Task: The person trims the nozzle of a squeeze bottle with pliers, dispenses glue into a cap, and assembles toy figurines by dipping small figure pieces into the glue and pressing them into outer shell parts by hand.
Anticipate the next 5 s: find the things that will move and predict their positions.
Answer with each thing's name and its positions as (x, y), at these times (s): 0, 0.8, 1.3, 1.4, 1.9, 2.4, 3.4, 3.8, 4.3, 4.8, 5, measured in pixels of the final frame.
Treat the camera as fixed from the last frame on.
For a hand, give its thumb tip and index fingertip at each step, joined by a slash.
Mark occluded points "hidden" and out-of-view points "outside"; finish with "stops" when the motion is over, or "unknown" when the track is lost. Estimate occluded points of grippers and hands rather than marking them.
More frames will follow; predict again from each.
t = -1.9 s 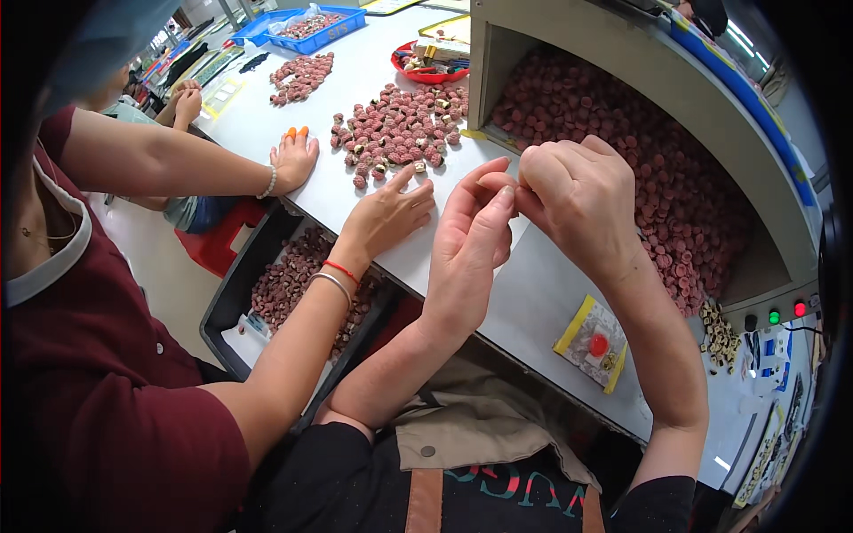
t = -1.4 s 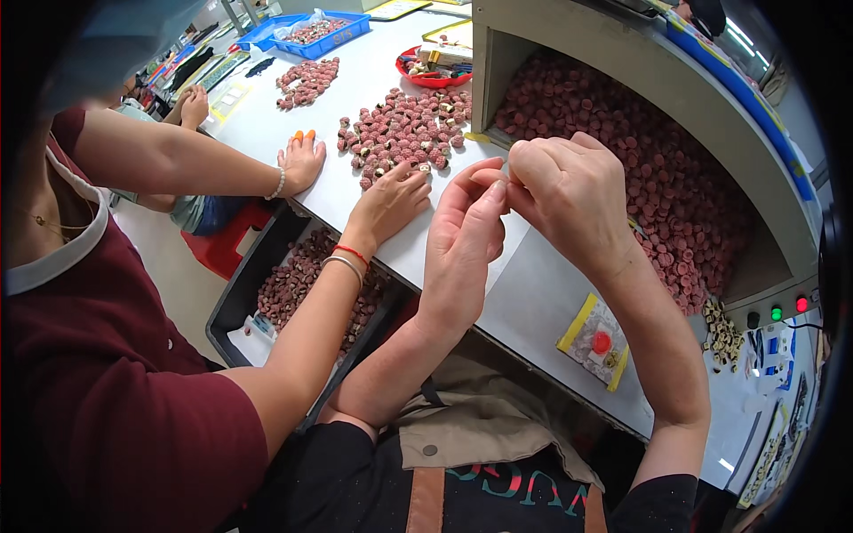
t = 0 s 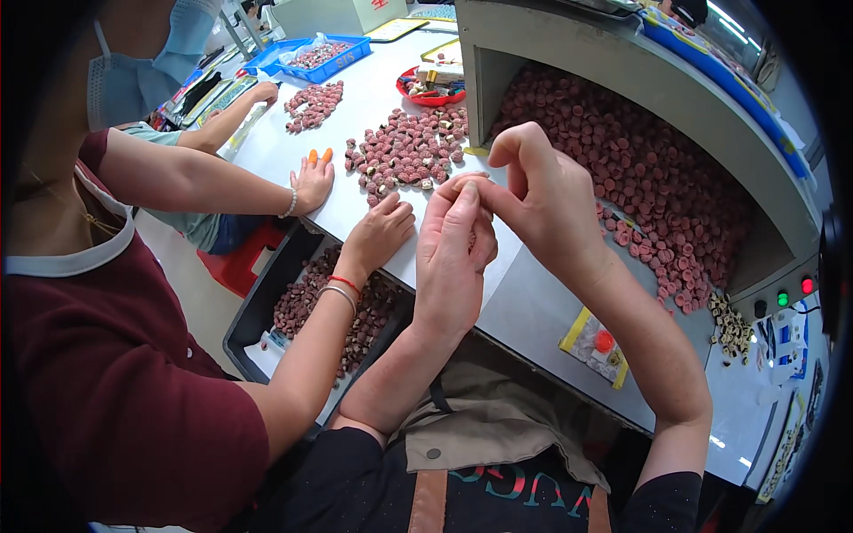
pink outer shell: hidden hidden (523, 263) (507, 260) (539, 266) (567, 272) (596, 295) (607, 304) stops
left hand: (462, 189)/(482, 175) (505, 198)/(512, 194) (527, 220)/(544, 213) (512, 232)/(523, 218) (550, 248)/(556, 235) (567, 276)/(572, 255) (600, 299)/(609, 289) (595, 294)/(610, 286) (594, 289)/(610, 287) (596, 294)/(606, 283) (601, 301)/(608, 285)
right hand: (474, 178)/(500, 160) (516, 201)/(522, 186) (618, 253)/(634, 242) (669, 293)/(679, 284) (719, 377)/(729, 363) (726, 355)/(732, 346) (666, 339)/(673, 332) (672, 348)/(682, 330) (669, 347)/(678, 340) stops

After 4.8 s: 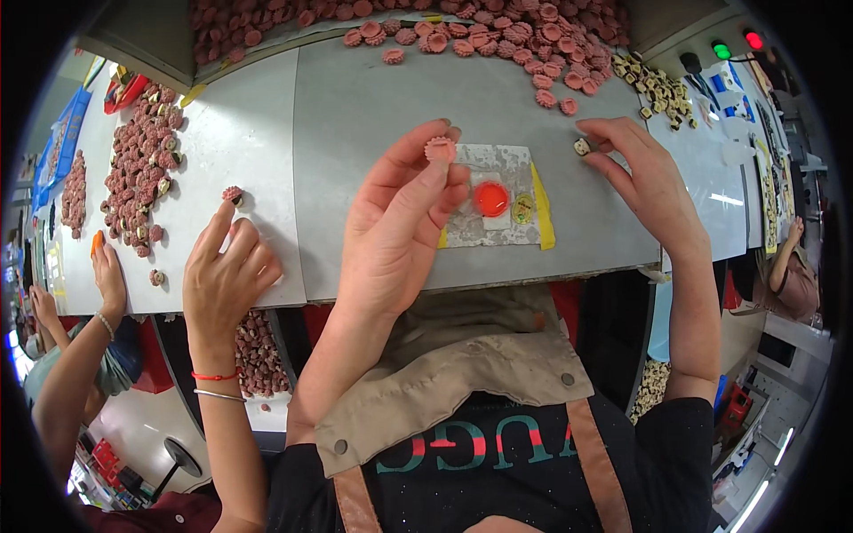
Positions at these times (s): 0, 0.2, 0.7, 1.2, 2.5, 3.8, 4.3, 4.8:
pink outer shell: (440, 151) (444, 151) (453, 153) (477, 173) hidden (468, 191) (475, 195) (480, 213)
small cream and black figure piece: (581, 147) (581, 146) (578, 145) (583, 152) (585, 146) (513, 188) (489, 200) (496, 219)
left hand: (416, 159)/(429, 124) (432, 164)/(433, 125) (448, 175)/(451, 132) (473, 198)/(467, 153) (481, 197)/(487, 169) (457, 206)/(460, 167) (470, 214)/(467, 169) (496, 234)/(446, 147)
right hand: (599, 154)/(592, 135) (600, 153)/(592, 136) (596, 153)/(587, 136) (598, 155)/(590, 140) (603, 151)/(594, 137) (528, 203)/(515, 177) (502, 220)/(503, 186) (492, 233)/(492, 203)

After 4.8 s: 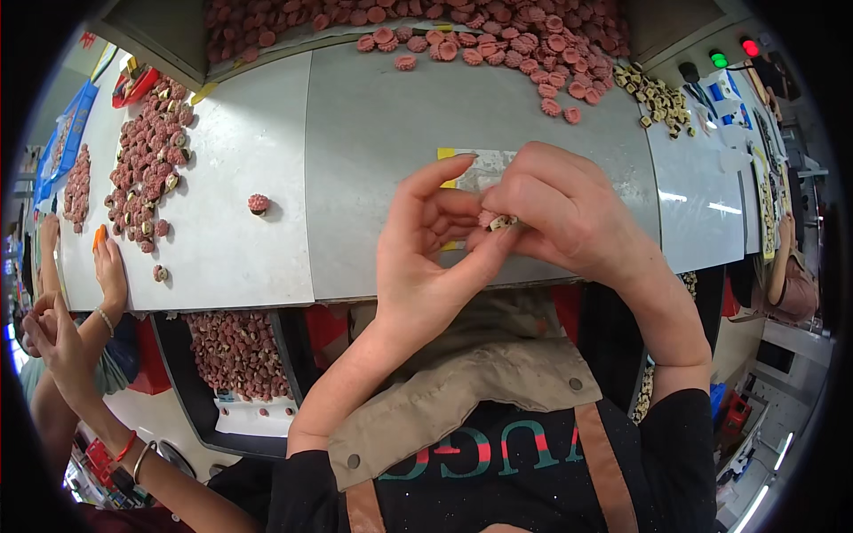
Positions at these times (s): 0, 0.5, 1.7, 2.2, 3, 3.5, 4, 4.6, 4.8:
assembled pink and dark figurine: (259, 204) hidden (320, 204) (303, 213) (296, 217) (307, 218) (319, 217) (325, 218) (320, 213)
left hand: (502, 237)/(458, 157) (296, 179)/(274, 149) (330, 219)/(314, 191) (326, 223)/(304, 195) (317, 225)/(285, 198) (327, 227)/(298, 200) (338, 222)/(310, 203) stops
right hand: (498, 237)/(499, 208) (561, 213)/(560, 162) (599, 202)/(595, 185) (621, 198)/(604, 191) (629, 203)/(608, 202) (631, 202)/(610, 208) (634, 200)/(622, 221) unknown

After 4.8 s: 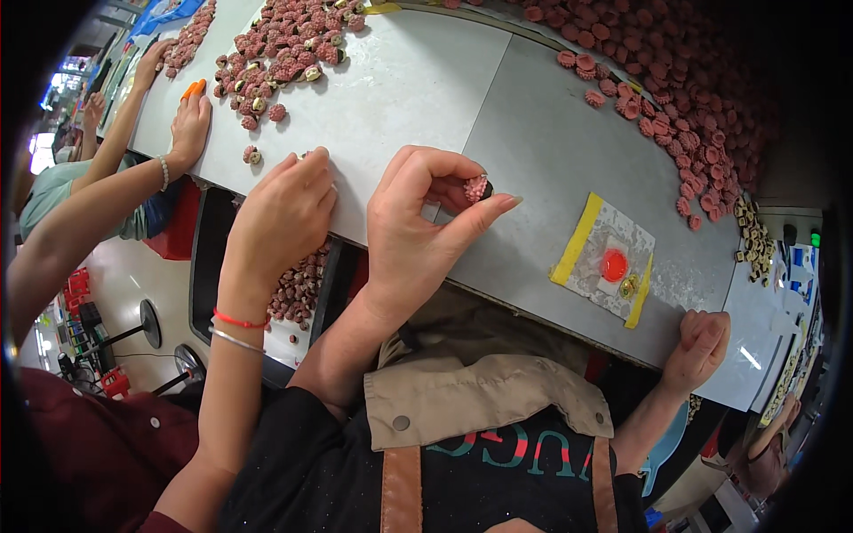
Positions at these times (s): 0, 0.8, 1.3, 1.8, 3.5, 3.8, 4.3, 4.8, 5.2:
assembled pink and dark figurine: (478, 188) (292, 128) hidden hidden hidden hidden hidden hidden hidden
pink outer shell: hidden hidden hidden hidden (607, 242) (611, 253) (622, 265) (615, 280) (607, 260)
small cream and black figure piece: hidden hidden hidden (748, 263) (621, 269) (623, 266) (630, 274) (622, 289) (604, 271)
left hand: (497, 205)/(474, 177) (330, 114)/(274, 68) (365, 89)/(362, 42) (601, 112)/(603, 94) (591, 235)/(610, 211) (595, 242)/(613, 221) (612, 272)/(623, 249) (613, 299)/(617, 223) (594, 271)/(602, 220)
right hand: (716, 322)/(697, 334) (689, 302)/(681, 313) (684, 305)/(684, 310) (749, 283)/(755, 274) (632, 282)/(635, 266) (633, 281)/(635, 262) (628, 290)/(642, 266) (607, 297)/(629, 270) (626, 293)/(652, 269)

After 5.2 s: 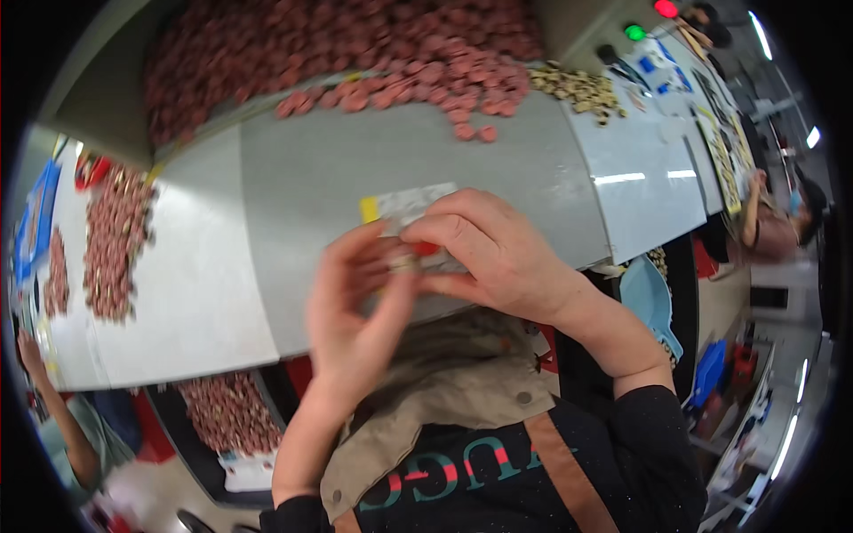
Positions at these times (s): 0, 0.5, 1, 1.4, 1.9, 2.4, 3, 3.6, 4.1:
pink outer shell: (464, 132) (464, 132) (414, 181) (363, 237) (364, 237) (380, 240) (406, 243) (409, 246) (423, 262)
small cream and black figure piece: hidden (547, 79) (561, 139) (507, 176) (499, 172) (429, 245) (433, 242) (414, 250) (428, 273)
left hand: (394, 270)/(371, 225) (434, 159)/(438, 129) (362, 139)/(366, 128) (325, 241)/(356, 204) (333, 252)/(350, 211) (352, 255)/(363, 217) (378, 256)/(393, 228) (387, 258)/(398, 230) (427, 288)/(380, 223)
right hand: (445, 260)/(439, 227) (563, 91)/(564, 76) (566, 150)/(568, 137) (515, 187)/(511, 175) (516, 178)/(506, 163) (451, 245)/(433, 231) (444, 248)/(429, 223) (423, 265)/(413, 239) (421, 278)/(416, 254)

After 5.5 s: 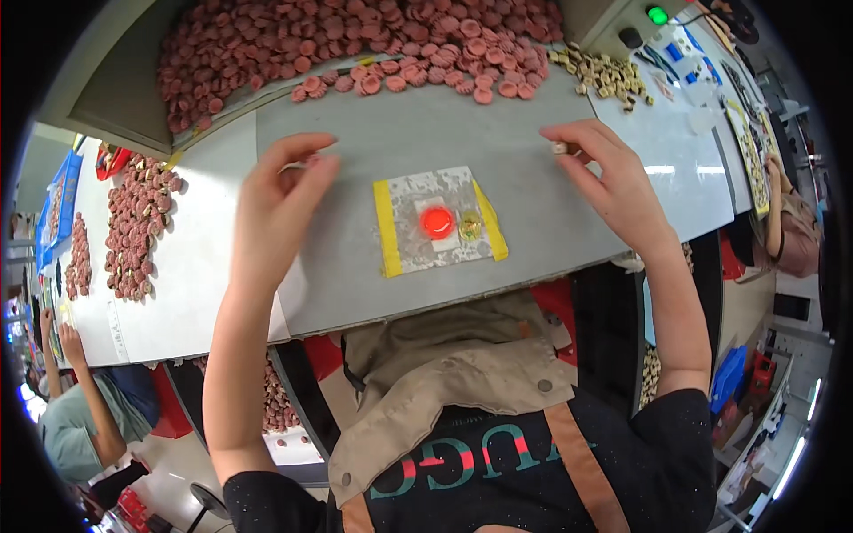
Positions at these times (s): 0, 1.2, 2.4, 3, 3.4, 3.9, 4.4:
pink outer shell: (312, 160) (367, 224) (380, 228) (385, 229) hidden hidden hidden
small cream and black figure piece: (560, 148) (509, 162) (439, 221) (400, 228) (419, 252) (413, 247) hidden
left hand: (331, 164)/(328, 149) (342, 236)/(360, 195) (361, 239)/(373, 205) (379, 248)/(384, 218) (396, 256)/(385, 203) (415, 262)/(383, 209) (169, 257)/(159, 240)
right hand: (564, 155)/(560, 139) (523, 172)/(522, 155) (451, 236)/(445, 219) (409, 250)/(402, 221) (404, 268)/(397, 226) (416, 256)/(404, 234) (550, 116)/(545, 91)

